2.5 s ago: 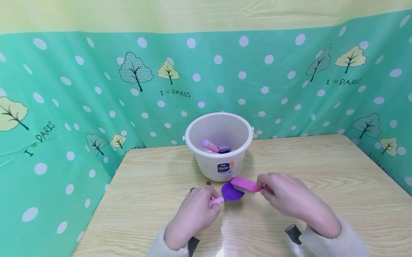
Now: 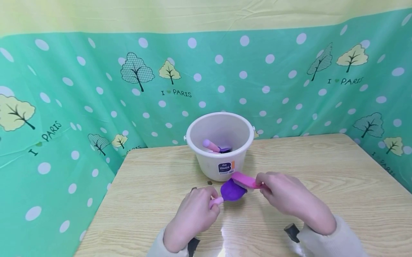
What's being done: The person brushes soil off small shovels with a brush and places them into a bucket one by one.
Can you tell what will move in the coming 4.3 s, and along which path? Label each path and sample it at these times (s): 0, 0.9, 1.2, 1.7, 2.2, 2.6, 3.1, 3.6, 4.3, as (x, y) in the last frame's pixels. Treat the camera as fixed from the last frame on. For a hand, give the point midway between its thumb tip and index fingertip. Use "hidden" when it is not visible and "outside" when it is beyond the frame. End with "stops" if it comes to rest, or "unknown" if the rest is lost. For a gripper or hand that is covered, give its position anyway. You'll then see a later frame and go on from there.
pink scrubbing brush: (254, 184) (264, 179) (265, 178) (265, 178) (264, 177) (259, 180) (247, 185) (245, 189) (256, 185)
right hand: (258, 191) (267, 182) (268, 181) (268, 181) (268, 180) (263, 185) (253, 191) (248, 198) (260, 193)

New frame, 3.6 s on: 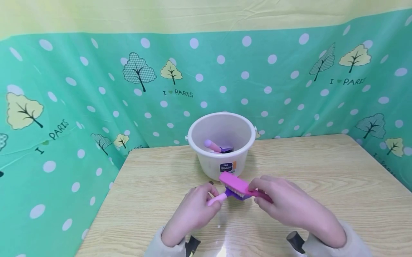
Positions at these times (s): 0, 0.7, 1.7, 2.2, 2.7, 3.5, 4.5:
pink scrubbing brush: (247, 189) (258, 185) (247, 188) (250, 186) (253, 184) (259, 181) (272, 164)
right hand: (250, 199) (262, 194) (252, 197) (254, 194) (259, 194) (264, 188) (279, 173)

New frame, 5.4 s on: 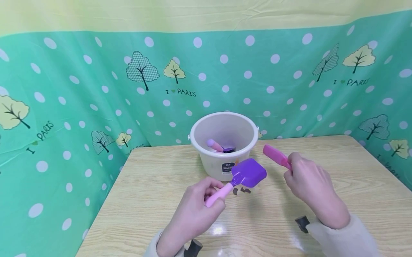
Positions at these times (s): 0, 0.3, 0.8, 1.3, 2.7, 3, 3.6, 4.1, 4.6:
purple shovel with pink handle: (236, 181) (234, 173) (227, 159) (220, 146) (223, 136) (225, 140) (232, 146) stops
pink scrubbing brush: (283, 161) (281, 158) (285, 163) (288, 163) (284, 171) (284, 173) (280, 176) (279, 177) (277, 178)
left hand: (220, 198) (220, 191) (215, 177) (209, 159) (218, 142) (221, 144) (225, 145) stops
right hand: (292, 170) (289, 166) (294, 169) (296, 173) (293, 182) (293, 185) (287, 188) (285, 190) (285, 193)

